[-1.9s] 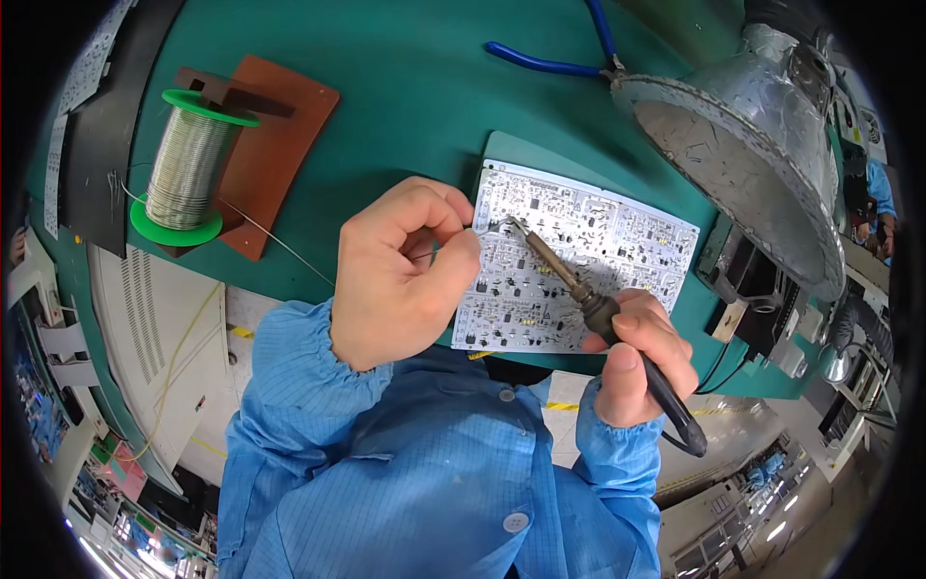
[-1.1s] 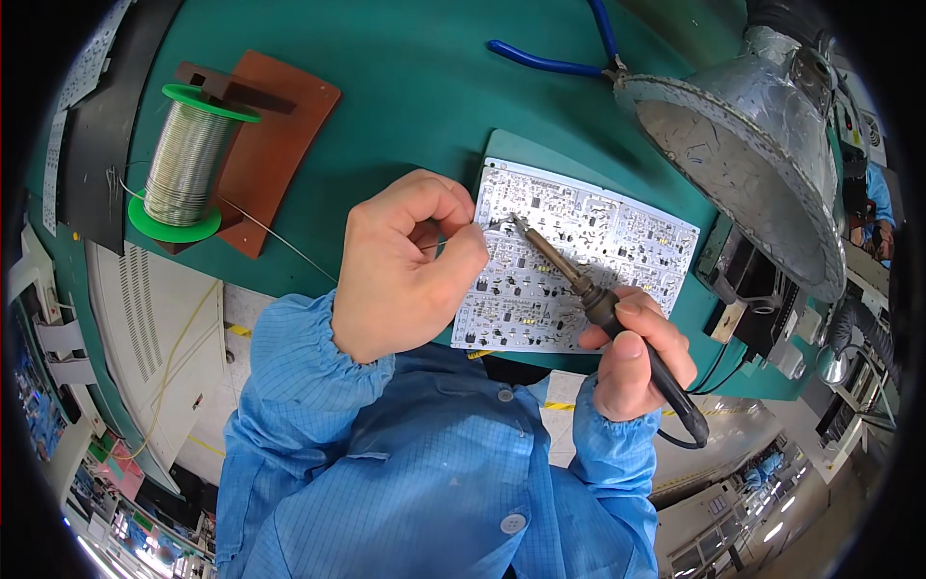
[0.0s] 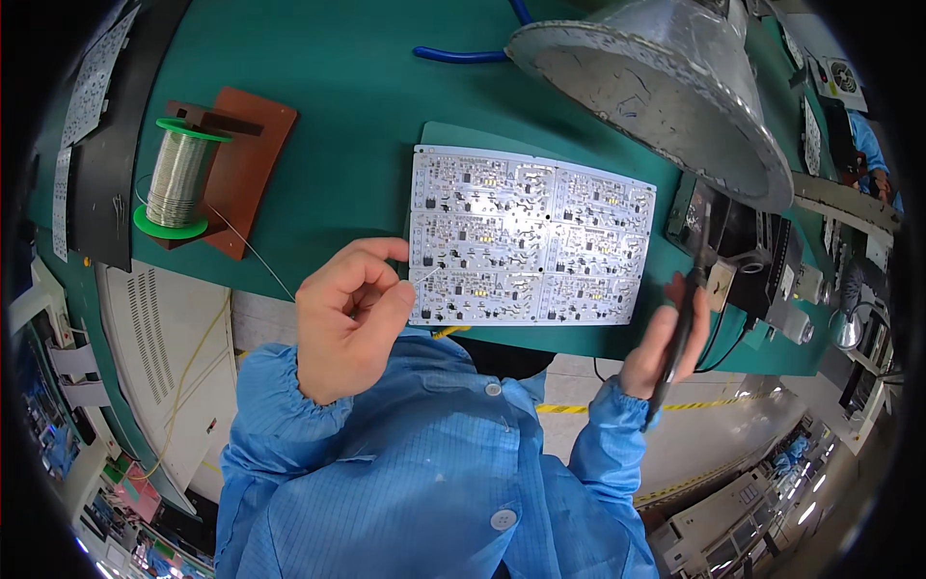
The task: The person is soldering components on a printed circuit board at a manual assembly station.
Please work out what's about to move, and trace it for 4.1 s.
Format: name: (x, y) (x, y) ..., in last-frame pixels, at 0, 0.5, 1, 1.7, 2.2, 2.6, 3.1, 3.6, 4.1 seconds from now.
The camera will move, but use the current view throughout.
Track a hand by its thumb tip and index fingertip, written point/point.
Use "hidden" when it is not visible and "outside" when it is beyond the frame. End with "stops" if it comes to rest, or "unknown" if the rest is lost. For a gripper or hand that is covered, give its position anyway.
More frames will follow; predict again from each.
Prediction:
soldering iron with black handle: (693, 294) (643, 318) (636, 354) (691, 300) (677, 310) (674, 308) (672, 308) (695, 319) (668, 325)
solder wire strand: (287, 292) (302, 305) (367, 333) (326, 303) (349, 205) (345, 207) (339, 205) (376, 243) (406, 205)
left hand: (401, 289)/(395, 296) (450, 349)/(447, 346) (543, 412)/(551, 403) (427, 319)/(442, 311) (347, 220)/(345, 230) (329, 228)/(337, 216) (325, 227)/(330, 215) (503, 277)/(522, 268) (571, 264)/(576, 263)
right hand: (669, 312)/(701, 287) (601, 366)/(658, 319) (580, 390)/(651, 371) (686, 309)/(709, 285) (663, 332)/(683, 299) (658, 333)/(681, 301) (656, 333)/(679, 302) (685, 358)/(702, 318) (664, 342)/(673, 324)

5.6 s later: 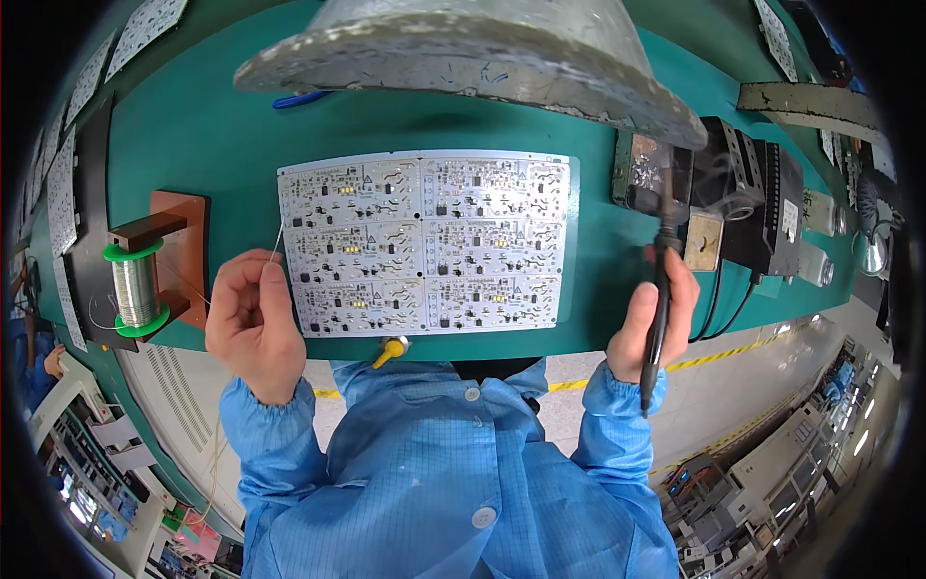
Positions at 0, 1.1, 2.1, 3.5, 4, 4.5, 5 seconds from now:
soldering iron with black handle: (664, 268) (644, 280) (644, 278) (617, 283) (621, 280) (621, 279) (631, 291)
solder wire strand: (273, 255) (275, 250) (270, 245) (286, 253) stops
left hand: (270, 270)/(268, 267) (266, 265)/(268, 250) (266, 255)/(265, 264) (283, 266)/(289, 265) (294, 258)/(296, 261) stops
right hand: (651, 290)/(676, 253) (623, 314)/(656, 273) (625, 305)/(653, 266) (569, 307)/(616, 276) (580, 303)/(620, 269) (583, 301)/(623, 268) (600, 302)/(636, 282)

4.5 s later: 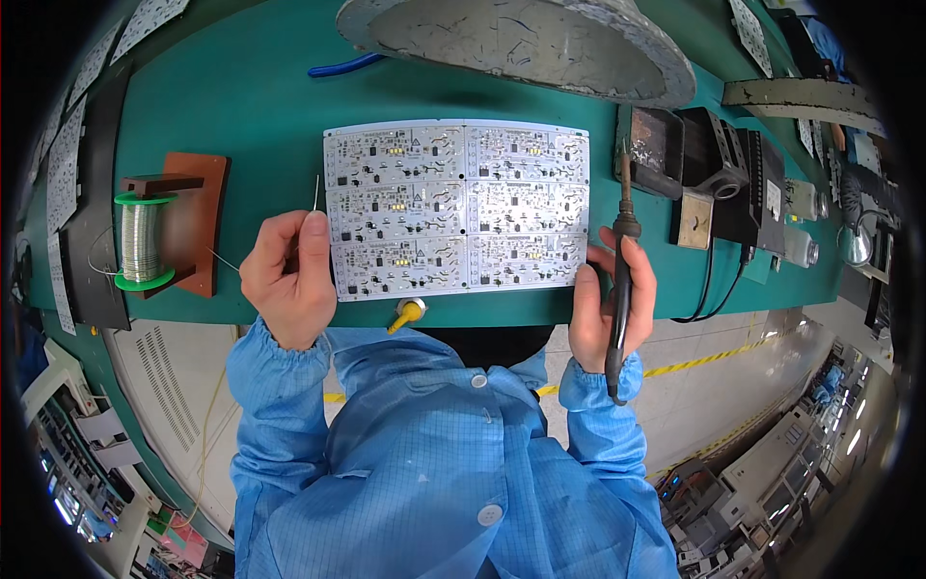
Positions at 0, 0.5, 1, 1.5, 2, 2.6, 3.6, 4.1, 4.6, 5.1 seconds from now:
soldering iron with black handle: (625, 249) (635, 260) (635, 261) (636, 262) (621, 277) (610, 269) (658, 232) (670, 238) (663, 233) (645, 269)
solder wire strand: (315, 207) (310, 208) (307, 209) (308, 209) (307, 233) (308, 226) (312, 213) (231, 280) (228, 279) (232, 285)
left hand: (314, 219)/(315, 222) (308, 219)/(311, 219) (298, 234)/(308, 219) (295, 230)/(302, 216) (487, 238)/(483, 236) (494, 221)/(496, 222) (308, 230)/(303, 245) (309, 235)/(309, 222) (314, 226)/(309, 232) (330, 254)/(320, 255)
right hand: (590, 273)/(626, 237) (605, 273)/(639, 250) (608, 279)/(637, 254) (607, 282)/(640, 254) (624, 304)/(632, 275) (610, 287)/(616, 269) (650, 255)/(669, 218) (657, 250)/(674, 218) (658, 245)/(669, 214) (633, 308)/(659, 255)

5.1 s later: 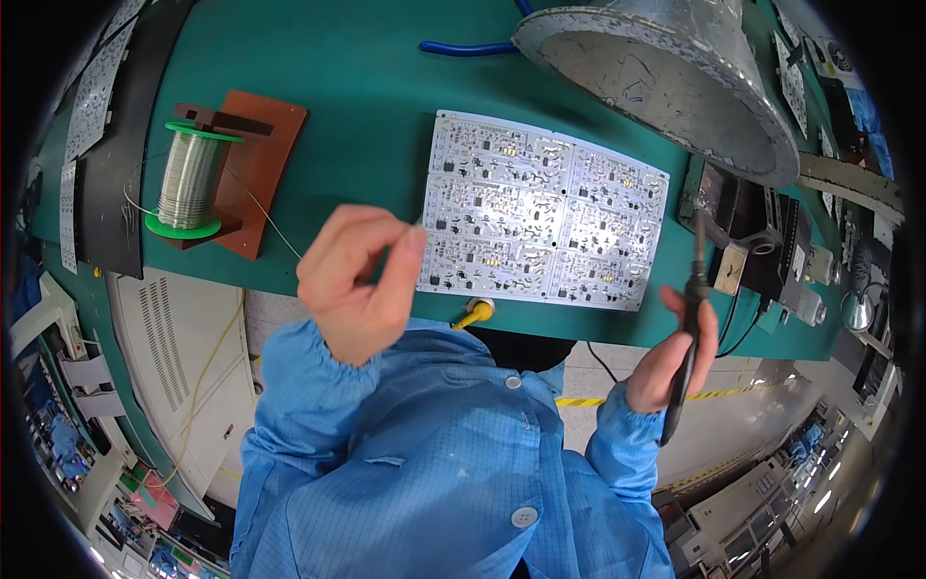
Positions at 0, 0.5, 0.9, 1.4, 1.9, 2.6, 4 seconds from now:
soldering iron with black handle: (694, 307) (576, 341) (571, 335) (571, 334) (733, 286) (730, 281) (713, 275)
solder wire strand: (294, 250) (319, 264) (322, 269) (308, 269) (277, 257) (278, 249) (299, 217)
left hand: (412, 238)/(404, 237) (459, 275)/(457, 274) (466, 273)/(463, 269) (453, 268)/(449, 267) (396, 229)/(387, 240) (383, 236)/(387, 224) (385, 220)/(382, 236)
right hand: (681, 339)/(706, 296) (569, 369)/(582, 339) (569, 361)/(579, 331) (565, 359)/(577, 333) (718, 316)/(737, 283) (722, 295)/(733, 269) (712, 295)/(721, 271)

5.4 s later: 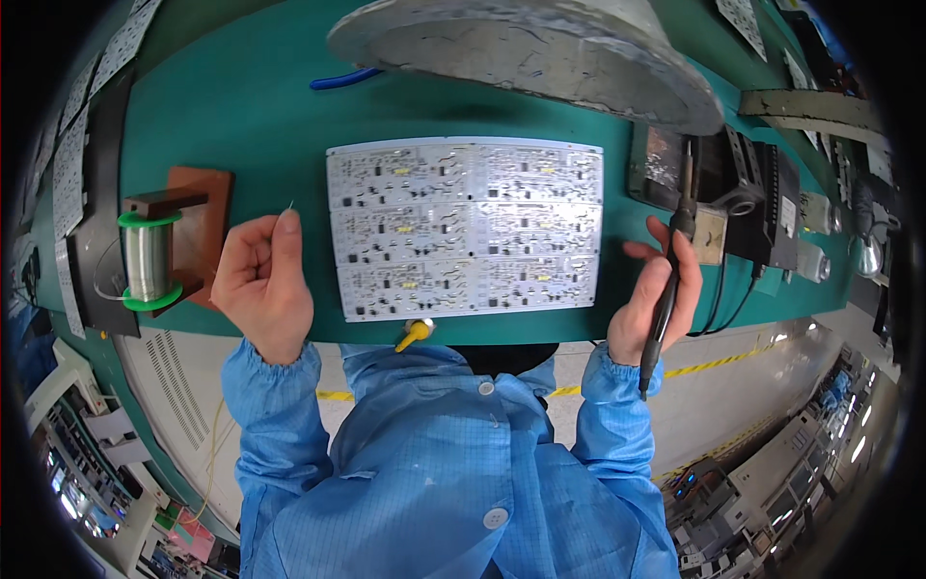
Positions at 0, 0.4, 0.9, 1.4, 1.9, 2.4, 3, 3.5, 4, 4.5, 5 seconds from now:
soldering iron with black handle: (677, 249) (650, 243) (670, 274) (690, 322) (659, 323) (658, 331) (656, 319) (672, 310) (673, 312) (676, 297) (679, 298)
solder wire strand: (291, 207) (313, 254) stops
white printed circuit board panel: (467, 227) (463, 225) (468, 246) (458, 332) (444, 351) (459, 365) (432, 332) (467, 320) (511, 333) (550, 341) (538, 346)
left hand: (284, 216)/(285, 222) (305, 212)/(314, 196) (356, 300)/(283, 275) (314, 369)/(267, 370) (338, 341)/(283, 302) (330, 355)/(297, 323) (293, 312)/(271, 269) (379, 308)/(306, 273) (405, 331)/(375, 324) (474, 364)/(478, 380) (443, 359)/(437, 356)
right hand: (663, 261)/(682, 229) (601, 238)/(649, 203) (601, 273)/(677, 248) (597, 349)/(683, 323) (595, 356)/(620, 337) (594, 365)/(622, 350) (567, 351)/(618, 340) (618, 331)/(645, 317) (633, 335)/(650, 310) (643, 322)/(653, 298) (626, 318)/(659, 305)

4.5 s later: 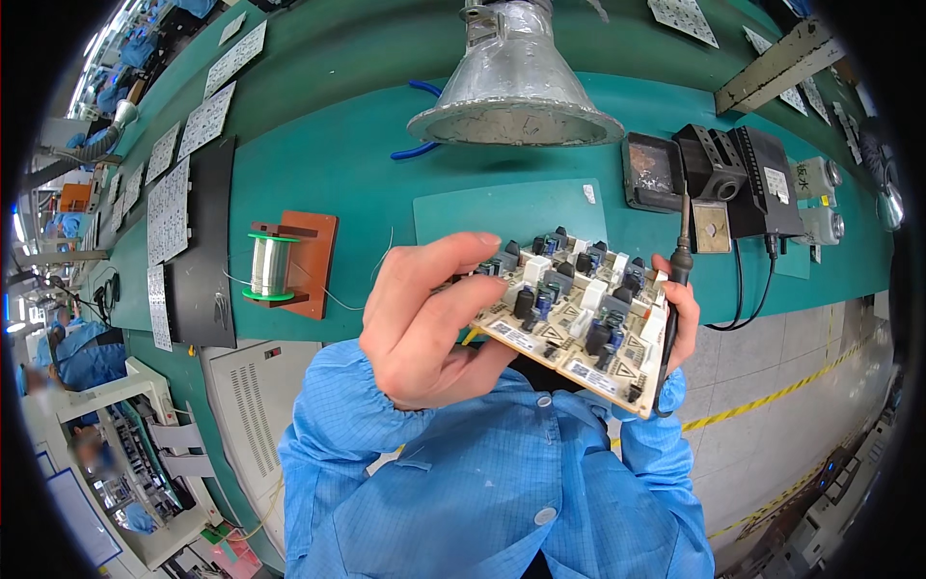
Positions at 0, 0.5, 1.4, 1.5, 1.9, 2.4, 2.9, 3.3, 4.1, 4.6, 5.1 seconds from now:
soldering iron with black handle: (680, 275) (679, 272) (682, 280) (687, 281) (739, 317) (688, 279) (693, 281) (690, 288) (649, 268) (658, 259) (658, 278)
white printed circuit board panel: (570, 310) (561, 313) (525, 305) (527, 305) (511, 307) (503, 323) (498, 312) (485, 315) (350, 45) (342, 53) (342, 53)
left hand: (504, 305)/(493, 278) (485, 304)/(472, 272) (461, 299)/(416, 250) (472, 301)/(420, 249) (468, 296)/(393, 278) (453, 302)/(380, 269) (420, 264)/(382, 243) (384, 252)/(388, 243) (341, 44)/(290, 46) (241, 113)/(224, 127) (182, 317)/(170, 317)
right hand: (658, 303)/(662, 281) (641, 301)/(663, 281) (638, 299)/(656, 285) (637, 300)/(657, 290) (659, 351)/(705, 326) (656, 328)/(667, 301) (643, 331)/(672, 303) (607, 325)/(669, 310) (617, 285)/(639, 262) (635, 271)/(653, 248) (643, 265)/(658, 243)

